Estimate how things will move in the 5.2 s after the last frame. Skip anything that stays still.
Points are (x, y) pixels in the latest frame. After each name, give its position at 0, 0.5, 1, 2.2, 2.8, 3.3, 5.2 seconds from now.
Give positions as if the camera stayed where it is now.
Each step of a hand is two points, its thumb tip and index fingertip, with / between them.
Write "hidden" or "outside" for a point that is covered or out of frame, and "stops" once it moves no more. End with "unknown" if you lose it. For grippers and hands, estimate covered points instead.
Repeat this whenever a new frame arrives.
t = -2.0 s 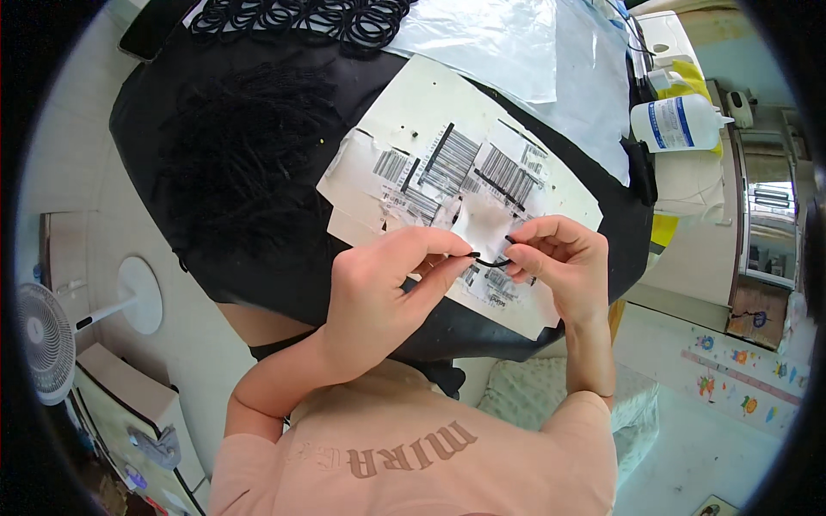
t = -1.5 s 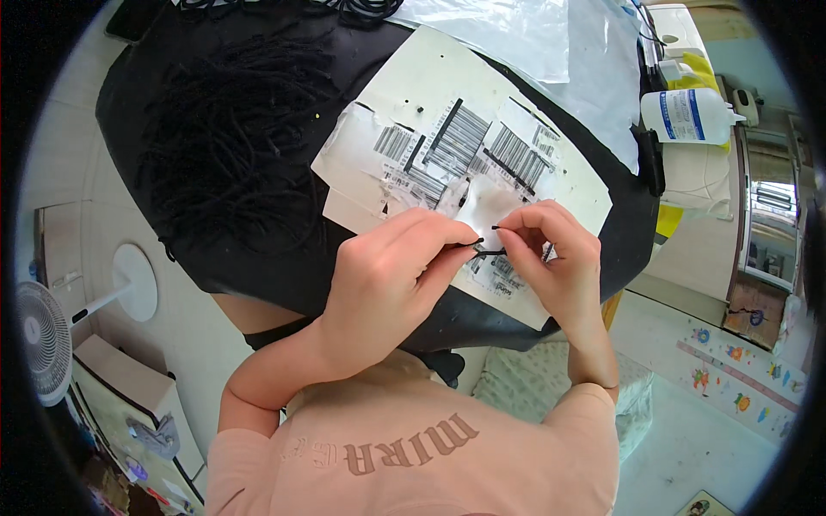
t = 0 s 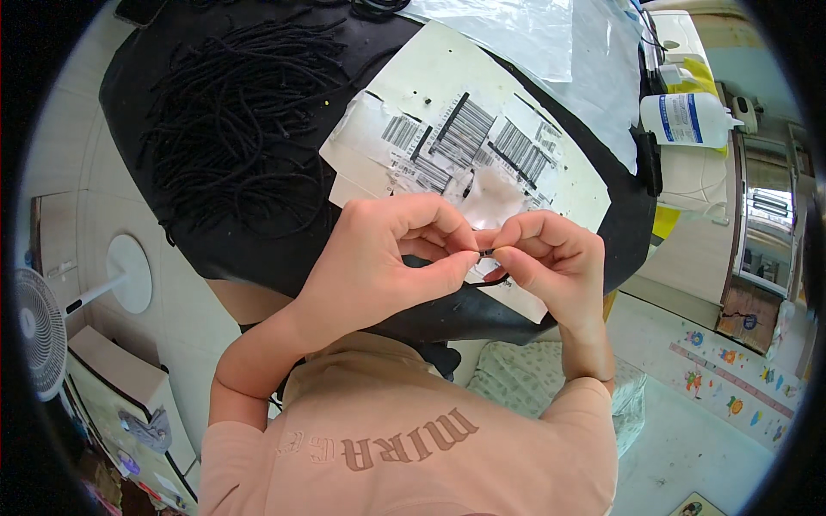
black elastic cord (hair tie): (487, 271) (482, 270) (468, 269) hidden hidden outside hidden
left hand: (463, 258)/(465, 244) (462, 262)/(465, 248) (462, 261)/(464, 244) (457, 245)/(471, 230) (415, 268)/(421, 233) (315, 109)/(311, 82) (365, 161)/(344, 120)
right hand: (501, 253)/(494, 240) (499, 255)/(492, 242) (499, 253)/(490, 241) (508, 265)/(510, 225) (429, 268)/(428, 242) outside (454, 227)/(441, 103)

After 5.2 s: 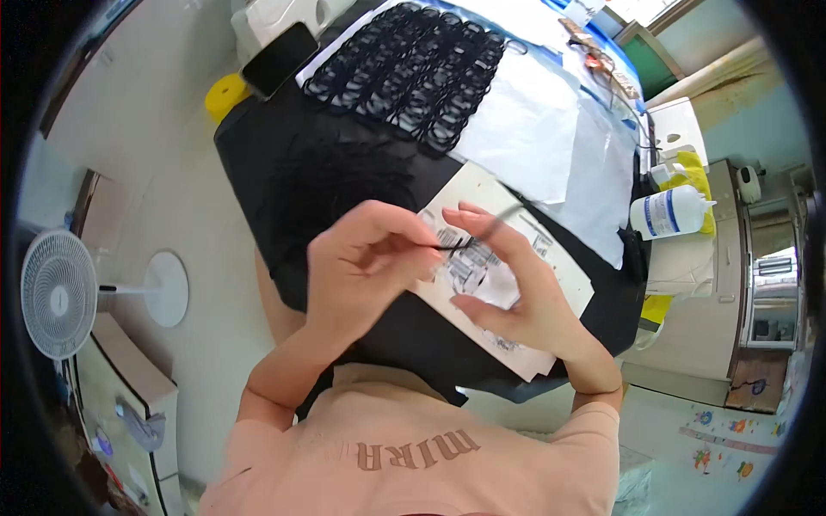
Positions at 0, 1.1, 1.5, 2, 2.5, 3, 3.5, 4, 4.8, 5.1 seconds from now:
black elastic cord (hair tie): (481, 236) (504, 358) (498, 324) (496, 320) (496, 318) (495, 318) (488, 330) (484, 340) stops
left hand: (429, 256)/(423, 236) (477, 333)/(483, 316) (480, 324)/(483, 312) (475, 317)/(478, 307) (472, 319)/(475, 311) (471, 321)/(474, 313) (472, 323)/(475, 316) stops
right hand: (467, 295)/(465, 231) (553, 343)/(560, 329) (516, 325)/(518, 312) (510, 308)/(512, 299) (510, 304)/(513, 299) (511, 303)/(513, 297) (501, 319)/(497, 312) (495, 325)/(489, 318) stops

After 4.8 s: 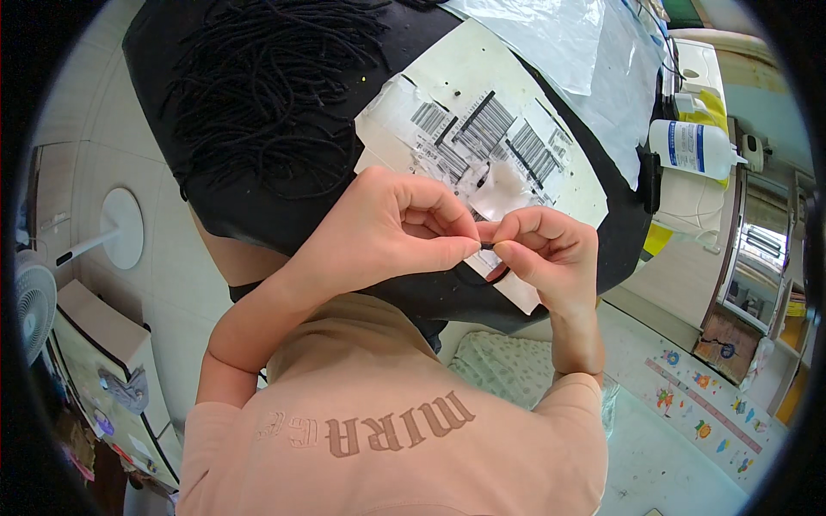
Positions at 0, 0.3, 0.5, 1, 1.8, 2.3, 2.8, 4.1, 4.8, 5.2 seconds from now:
black elastic cord (hair tie): (484, 268) (484, 267) (486, 265) (485, 263) (479, 262) (514, 228) outside outside outside outside
left hand: (463, 251)/(466, 237) (464, 251)/(467, 237) (466, 250)/(468, 236) (467, 247)/(468, 234) (464, 243)/(467, 231) (495, 183)/(496, 182) (378, 26)/(396, 5) (434, 135)/(445, 111) (437, 136)/(447, 121) (438, 143)/(448, 131)
right hand: (499, 247)/(491, 234) (500, 246)/(492, 231) (500, 245)/(494, 231) (501, 240)/(494, 229) (498, 241)/(491, 225) (516, 201)/(511, 174) outside outside outside outside

